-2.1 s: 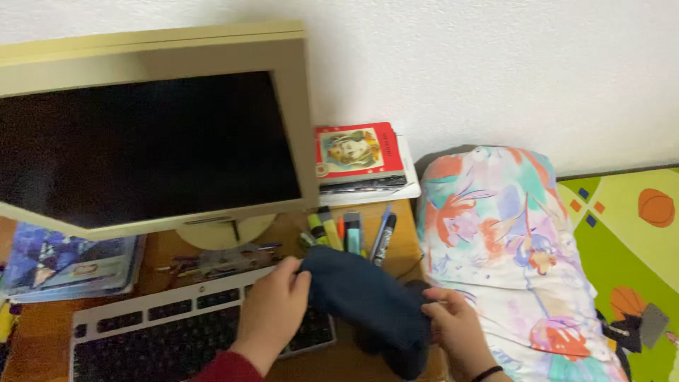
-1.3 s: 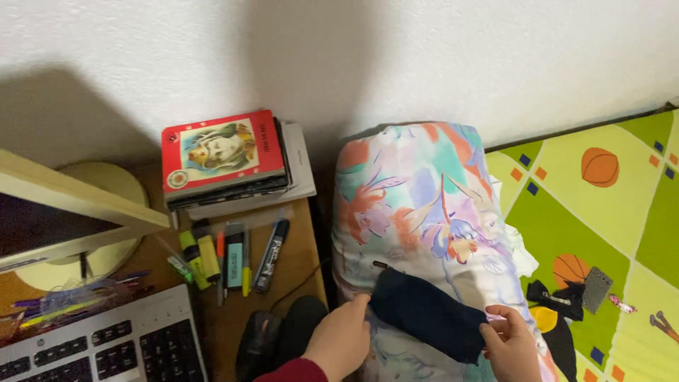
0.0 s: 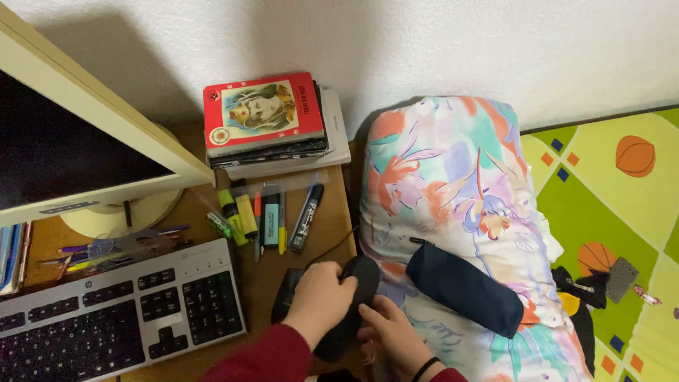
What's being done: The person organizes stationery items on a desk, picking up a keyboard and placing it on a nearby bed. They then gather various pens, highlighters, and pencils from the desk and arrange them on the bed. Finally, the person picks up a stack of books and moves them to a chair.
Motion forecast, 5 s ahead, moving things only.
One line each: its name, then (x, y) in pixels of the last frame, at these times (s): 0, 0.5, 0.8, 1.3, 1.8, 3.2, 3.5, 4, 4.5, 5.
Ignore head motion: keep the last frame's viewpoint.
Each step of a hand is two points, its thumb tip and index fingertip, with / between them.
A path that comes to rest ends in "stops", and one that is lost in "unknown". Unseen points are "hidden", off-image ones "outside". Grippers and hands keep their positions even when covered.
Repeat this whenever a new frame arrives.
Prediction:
black oval glasses case: (351, 306) (427, 301) (481, 292) (473, 284) stops
black wired mouse: (286, 295) (286, 295) (290, 294) (295, 292) (384, 282) (472, 228) stops
silver and black keyboard: (111, 318) (111, 318) (111, 318) (111, 318) (111, 318) (111, 318) (111, 318) (111, 318) (98, 333) (160, 362)
left hand: (350, 279)/(340, 292) (411, 299)/(414, 291) (346, 270)/(344, 257) (310, 311)/(280, 275) (397, 275)/(377, 265) (220, 288)/(233, 292) (90, 339)/(108, 337) outside outside outside/(14, 364)
right hand: (359, 304)/(361, 307) (437, 303)/(431, 302) (491, 281)/(490, 290) (434, 284)/(451, 260) (397, 286)/(396, 267) (396, 265)/(393, 257) (331, 290)/(328, 283) (269, 292)/(277, 272) (233, 302)/(234, 283) (311, 352)/(317, 335)

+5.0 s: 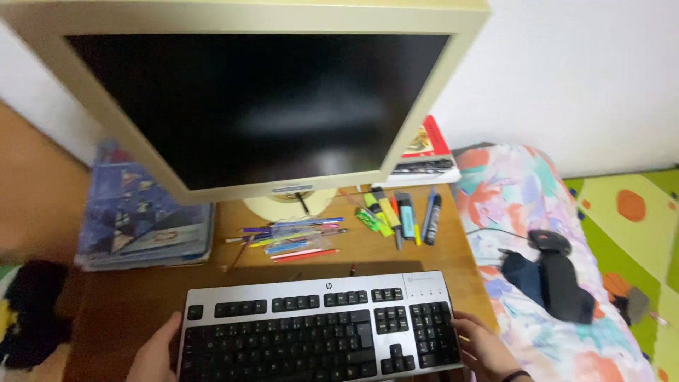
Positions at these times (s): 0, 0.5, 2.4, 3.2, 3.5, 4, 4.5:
silver and black keyboard: (318, 333) (373, 333) outside (567, 370) (569, 347) (546, 305) (546, 305)
short black pencil with red end: (352, 270) (352, 270) (352, 270) (352, 270) (352, 270) (352, 270) (393, 295)
slim grey pen: hidden hidden hidden (315, 334) (315, 334) (315, 334) (322, 314)
left hand: (179, 305)/(177, 334) (269, 324)/(248, 302) (519, 324)/(501, 311) (490, 330)/(477, 315) (405, 338)/(405, 328) (307, 345)/(295, 329) (299, 328)/(301, 334)
right hand: (453, 325)/(448, 315) (494, 347)/(494, 338) outside outside (555, 352)/(551, 342) (440, 332)/(430, 322) (385, 306)/(400, 316)

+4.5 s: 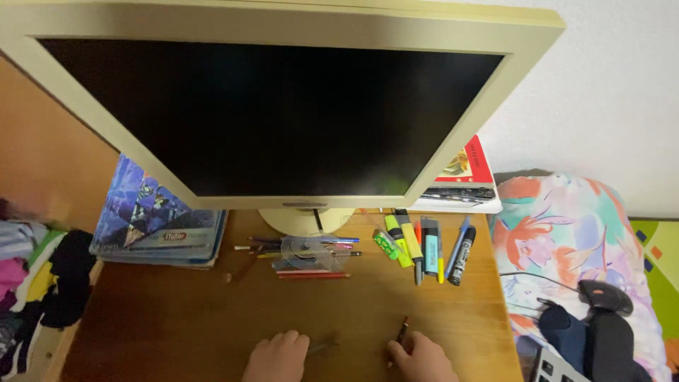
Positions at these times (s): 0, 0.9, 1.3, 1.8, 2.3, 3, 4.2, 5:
short black pencil with red end: (400, 336) (369, 329) (362, 298) (412, 306) (537, 301) (575, 279) (574, 269) (574, 269)
slim grey pen: (318, 346) (341, 317) (352, 304) (407, 305) (512, 293) (550, 270) (571, 266) (571, 266)
left hand: (296, 351)/(297, 357) (290, 269)/(290, 278) (354, 313)/(353, 313) (402, 317)/(402, 315) (502, 299)/(503, 305) (538, 281)/(536, 280) (425, 293)/(434, 289) (302, 249)/(284, 233)
right hand: (391, 344)/(407, 357) (377, 347)/(390, 351) (366, 316)/(366, 309) (402, 327)/(400, 320) (516, 318)/(518, 315) (556, 293)/(553, 292) (491, 309)/(487, 303) (363, 302)/(359, 300)

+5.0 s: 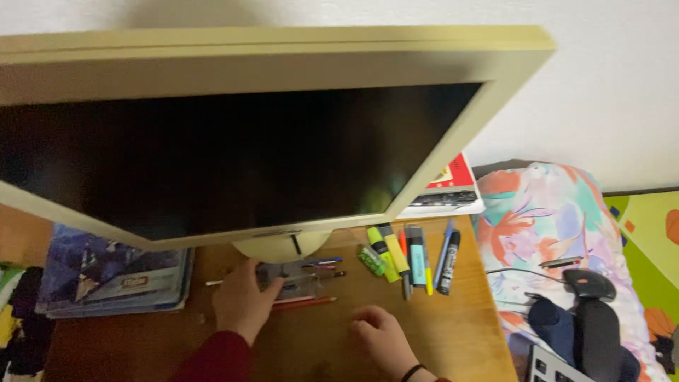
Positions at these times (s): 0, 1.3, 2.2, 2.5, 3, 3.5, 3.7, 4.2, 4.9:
clear plastic protractor: (291, 280) (332, 305) (511, 296) (551, 277) (549, 257) (561, 253) stops
black marker with white lettering: (449, 262) (449, 262) (449, 262) (449, 262) (449, 262) (449, 262) (449, 262) (461, 260) (510, 289)
left hand: (282, 279)/(260, 262) (320, 298)/(312, 285) (478, 287)/(479, 285) (526, 271)/(519, 273) (541, 261)/(538, 264) (514, 270)/(518, 274) (463, 272)/(463, 265) (459, 273)/(447, 262) (492, 297)/(495, 293)
right hand: (353, 325)/(349, 322) (351, 318)/(361, 323) (535, 299)/(531, 297) (585, 281)/(577, 278) (581, 259)/(578, 254) (568, 273)/(565, 265) (504, 289)/(496, 280) (455, 288)/(447, 281) (487, 299)/(480, 303)

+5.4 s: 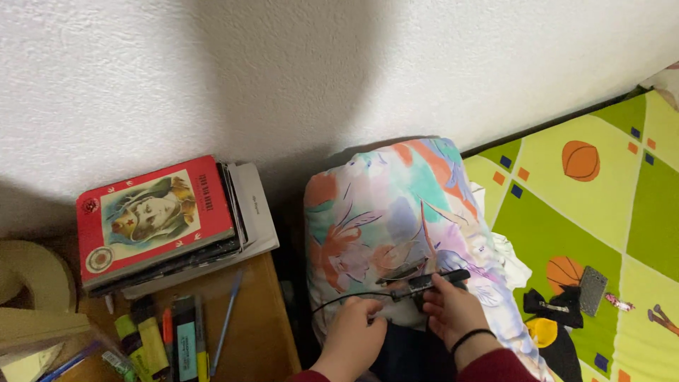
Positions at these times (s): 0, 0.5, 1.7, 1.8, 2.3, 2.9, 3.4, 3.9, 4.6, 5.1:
black marker with white lettering: (430, 283) (415, 270) (414, 276) stops
blue ballpoint pen: (227, 322) (227, 322) (265, 319) (272, 323) (321, 335) (421, 264) (429, 261) stops
grey pen with yellow cap: (202, 345) (202, 345) hidden hidden (246, 366) (352, 303) (411, 262) (404, 269) stops
teal highlighter with black cap: (186, 341) (186, 341) (186, 341) (186, 341) (186, 341) (186, 341) (186, 341) (186, 341) (186, 341) (192, 327)
small green patterned highlighter: (119, 365) (119, 365) (119, 365) (119, 365) (119, 365) (119, 365) (119, 365) (119, 365) (119, 365) (125, 381)
left hand: (381, 316)/(385, 308) (312, 333)/(323, 327) (226, 372)/(227, 366) (231, 371)/(224, 365) outside/(246, 376) (342, 335)/(340, 326) (378, 280)/(384, 281) (382, 275)/(386, 264) (165, 364)/(129, 342) (181, 372)/(143, 340)
right hand: (433, 275)/(433, 287) (429, 269)/(424, 283) (252, 369)/(268, 358) (263, 372)/(279, 361) (323, 352)/(332, 329) (411, 269)/(419, 270) (408, 294)/(409, 293) (388, 300)/(384, 296) (216, 373)/(230, 338) (177, 381)/(191, 353)

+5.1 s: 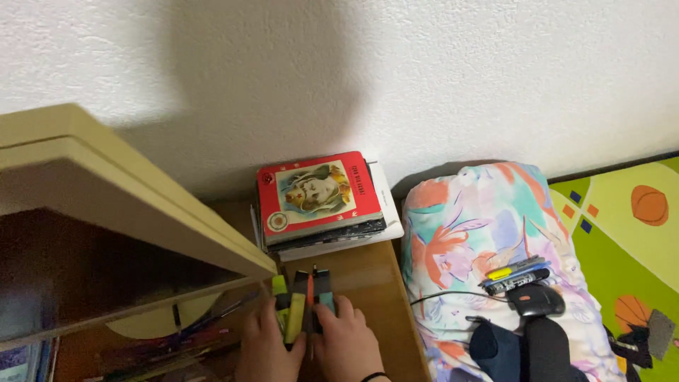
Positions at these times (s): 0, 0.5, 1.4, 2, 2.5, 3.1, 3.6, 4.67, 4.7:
teal highlighter with black cap: (325, 294) (350, 330) (504, 306) (520, 267) stops
small green patterned highlighter: (274, 331) (278, 346) (273, 367) (311, 358) (466, 299) (530, 298) (528, 275) stops
clear plastic ruler: (344, 282) (344, 282) (344, 282) (344, 282) (344, 282) (344, 282) (344, 282) (338, 314) (341, 316)
left hand: (304, 334)/(273, 301) (300, 349)/(282, 329) (276, 365)/(266, 358) (301, 356)/(292, 350) (438, 306)/(433, 298) (501, 312)/(494, 303) (395, 320)/(399, 318) (303, 337)/(298, 312) (305, 336)/(300, 312)
right hand: (311, 338)/(320, 317) (350, 356)/(359, 335) (502, 306)/(498, 307) (512, 265)/(510, 268) (501, 287)/(491, 287) (511, 300)/(506, 301) (529, 282)/(532, 276) (373, 324)/(361, 309) (379, 327)/(365, 311)

